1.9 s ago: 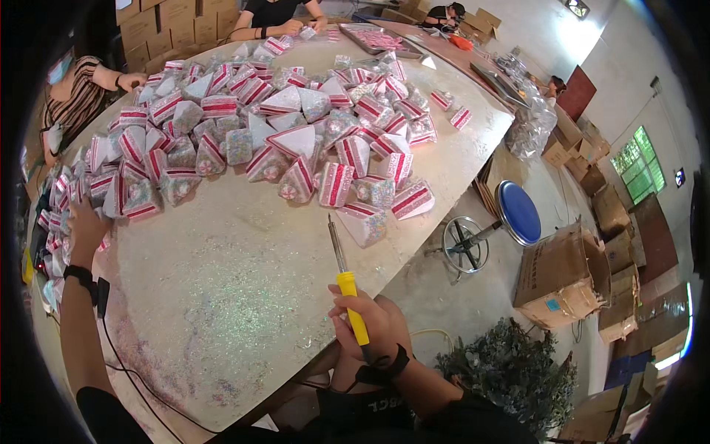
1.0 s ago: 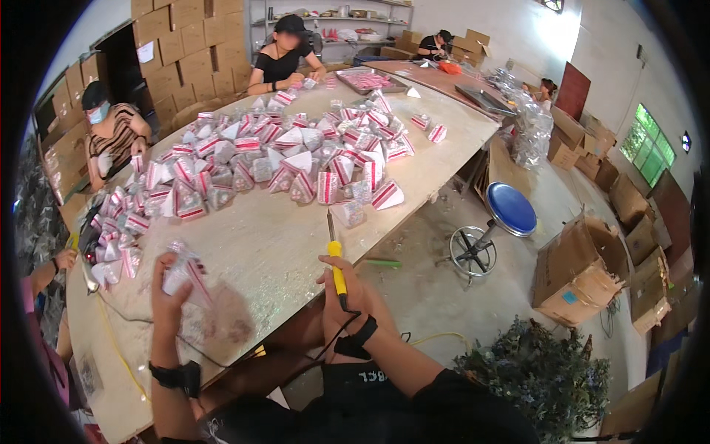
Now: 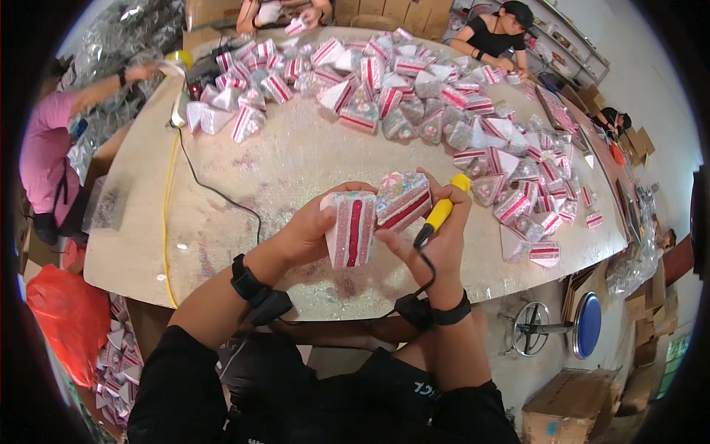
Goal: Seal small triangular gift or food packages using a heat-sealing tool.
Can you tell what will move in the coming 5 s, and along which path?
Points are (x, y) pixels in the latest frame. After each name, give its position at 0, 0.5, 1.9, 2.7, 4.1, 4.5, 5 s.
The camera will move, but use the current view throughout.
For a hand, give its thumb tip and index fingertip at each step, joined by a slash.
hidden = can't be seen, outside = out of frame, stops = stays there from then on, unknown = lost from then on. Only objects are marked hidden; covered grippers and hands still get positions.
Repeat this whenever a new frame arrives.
yellow-handled soldering iron: (453, 193) (446, 217) (435, 250) (414, 276) (412, 275) (413, 275) (418, 274)
glittery triangular cake-slice piece: (349, 229) (348, 215) (323, 203) (310, 203) (318, 206) stops
glittery triangular cake-slice piece: (404, 200) (403, 211) (358, 203) (341, 200) (347, 203) stops
left hand: (332, 212)/(373, 189) (345, 214)/(364, 197) (301, 186)/(350, 171) (280, 174)/(324, 171) (295, 182)/(333, 178) (297, 185)/(335, 177) (305, 197)/(336, 181)
right hand: (377, 235)/(433, 192) (372, 250)/(434, 214) (431, 311)/(436, 263) (404, 292)/(422, 273) (407, 292)/(420, 270) (410, 293)/(421, 270) (426, 294)/(428, 273)

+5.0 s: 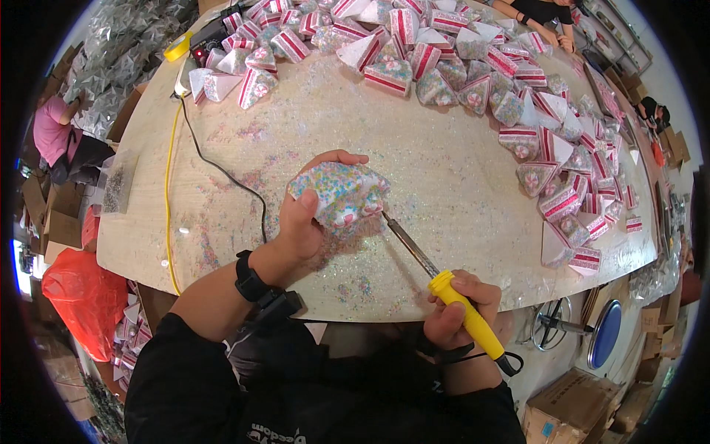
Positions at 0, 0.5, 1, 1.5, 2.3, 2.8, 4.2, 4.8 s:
yellow-handled soldering iron: (446, 287) (445, 285) (445, 280) (437, 293) (428, 293) (427, 292) (454, 296) (440, 236)
glittery triangular cake-slice piece: (326, 194) (325, 198) (320, 187) (332, 194) (336, 197) (337, 196) (325, 188) (311, 183)
glittery triangular cake-slice piece: (369, 194) (369, 193) (362, 186) (371, 194) (373, 196) (373, 195) (363, 189) (355, 181)
left hand: (309, 188)/(355, 159) (312, 205)/(355, 161) (283, 152)/(345, 148) (297, 160)/(351, 156) (309, 164)/(358, 161) (309, 164)/(356, 159) (290, 151)/(344, 150) (268, 149)/(335, 146)
right hand: (451, 316)/(459, 284) (452, 308)/(458, 279) (424, 315)/(446, 280) (440, 334)/(451, 286) (418, 327)/(437, 291) (420, 331)/(440, 290) (453, 330)/(469, 292) (432, 257)/(429, 243)

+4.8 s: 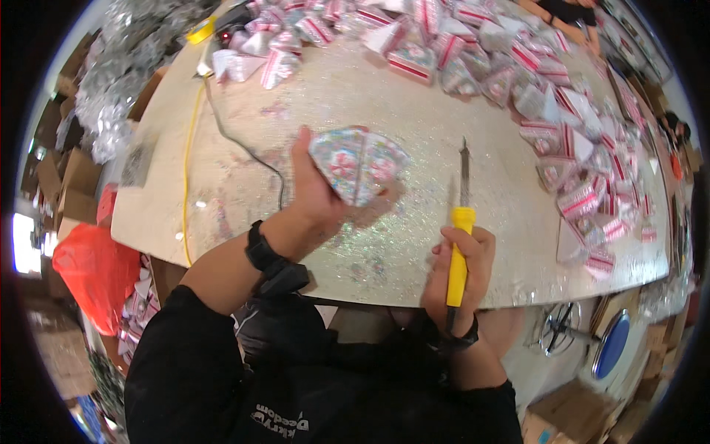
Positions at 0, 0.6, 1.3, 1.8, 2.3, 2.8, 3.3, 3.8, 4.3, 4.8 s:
yellow-handled soldering iron: (463, 225) (460, 218) (451, 211) (476, 216) (460, 225) (467, 222) (459, 220) (471, 225) (495, 221) (441, 215)
glittery triangular cake-slice piece: (337, 162) (362, 155) (132, 292) hidden hidden hidden hidden hidden hidden hidden
glittery triangular cake-slice piece: (382, 164) (390, 168) (138, 277) hidden hidden hidden hidden hidden hidden hidden
glittery triangular cake-slice piece: (280, 68) (280, 68) (280, 68) (280, 68) (280, 68) (297, 70) (320, 73) (350, 79) (415, 220) (358, 204)
glittery triangular cake-slice piece: hidden hidden hidden hidden hidden hidden hidden hidden (443, 210) (387, 232)
left hand: (297, 126)/(364, 128) (353, 131)/(393, 128) (141, 271)/(120, 279) (179, 263)/(177, 263) (145, 227)/(134, 219) (305, 67)/(289, 42) (308, 51)/(279, 35) (336, 103)/(337, 37) (389, 233)/(385, 159) (337, 143)/(362, 147)
right hand: (453, 247)/(451, 231) (450, 235)/(452, 220) (446, 230)/(448, 212) (461, 232)/(465, 217) (437, 242)/(450, 226) (439, 244)/(455, 227) (427, 246)/(447, 226) (433, 249)/(450, 228) (415, 237)/(463, 224) (371, 259)/(410, 224)

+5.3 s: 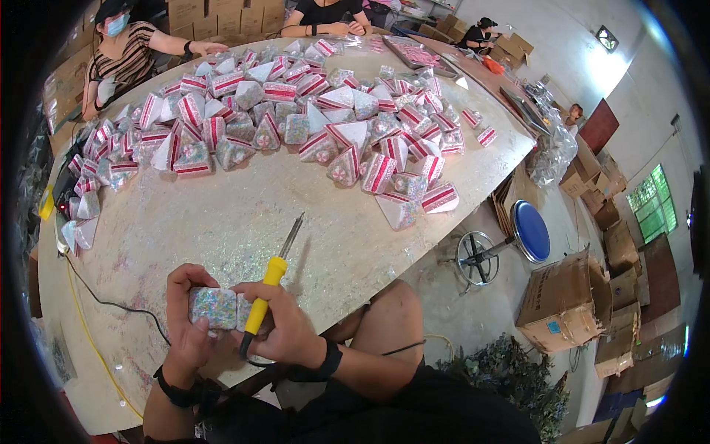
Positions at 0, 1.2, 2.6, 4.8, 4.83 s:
yellow-handled soldering iron: (274, 273) (253, 262) (288, 310) (279, 327) (279, 328)
glittery triangular cake-slice piece: (213, 307) (205, 324) (179, 284) (182, 277) (181, 277)
glittery triangular cake-slice piece: (253, 314) (233, 304) (198, 256) (205, 252) (204, 252)
left hand: (200, 320)/(198, 270) (190, 336)/(245, 272) (144, 280)/(177, 237) (147, 265)/(186, 234) (148, 265)/(187, 234)
right hand: (238, 336)/(246, 294) (231, 316)/(243, 249) (294, 330)/(295, 298) (280, 353)/(278, 331) (281, 353)/(278, 331)

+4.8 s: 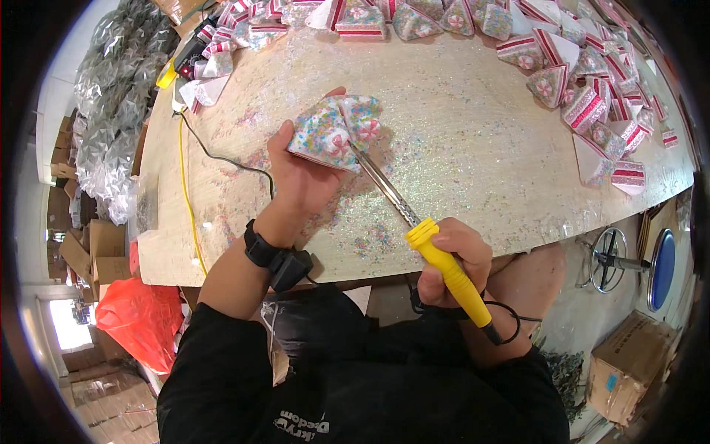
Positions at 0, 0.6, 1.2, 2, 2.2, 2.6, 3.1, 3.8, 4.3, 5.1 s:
yellow-handled soldering iron: (426, 238) (430, 237) (430, 235) (445, 233) (460, 230) (455, 224) (498, 209) (483, 188) (434, 169) (675, 230)
glittery triangular cake-slice piece: (322, 138) (324, 139) (326, 140) (327, 142) (323, 140) (316, 131) (181, 230) hidden hidden hidden
glittery triangular cake-slice piece: (362, 118) (363, 119) (364, 120) (366, 119) (363, 123) (359, 118) (134, 205) hidden hidden hidden
right hand: (412, 269)/(424, 241) (420, 268)/(433, 238) (422, 267)/(435, 233) (457, 269)/(466, 222) (461, 273)/(477, 212) (456, 264)/(476, 210) (482, 212)/(492, 187) (458, 189)/(463, 176) (402, 176)/(413, 165) (656, 212)/(676, 214)

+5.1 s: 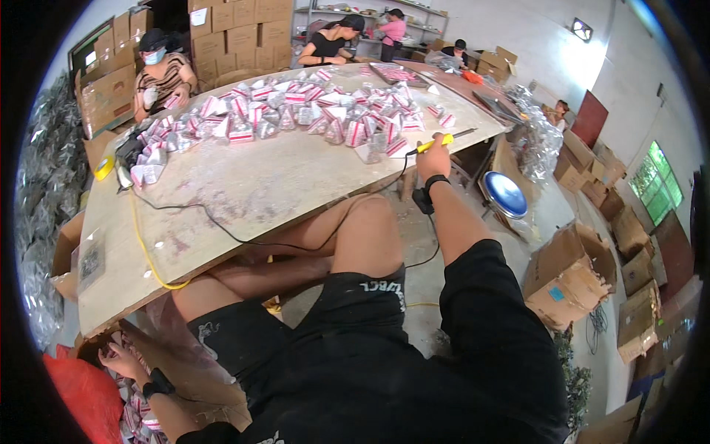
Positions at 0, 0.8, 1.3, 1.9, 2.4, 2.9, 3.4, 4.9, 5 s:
yellow-handled soldering iron: (442, 141) (546, 154) (519, 119) (340, 45) (285, 79) (331, 138) (330, 140) hidden hidden
left hand: (109, 339)/(99, 347) (107, 201)/(92, 169) (218, 140)/(223, 75) (306, 165)/(318, 105) (271, 165)/(292, 125) (278, 161)/(289, 130) (297, 168)/(300, 134) (309, 171)/(319, 141) (309, 170)/(318, 141)
right hand: (421, 145)/(436, 135) (528, 147)/(545, 147) (491, 104)/(523, 114) (337, 48)/(333, 36) (274, 90)/(278, 78) (325, 114)/(311, 125) (331, 119)/(319, 132) unknown

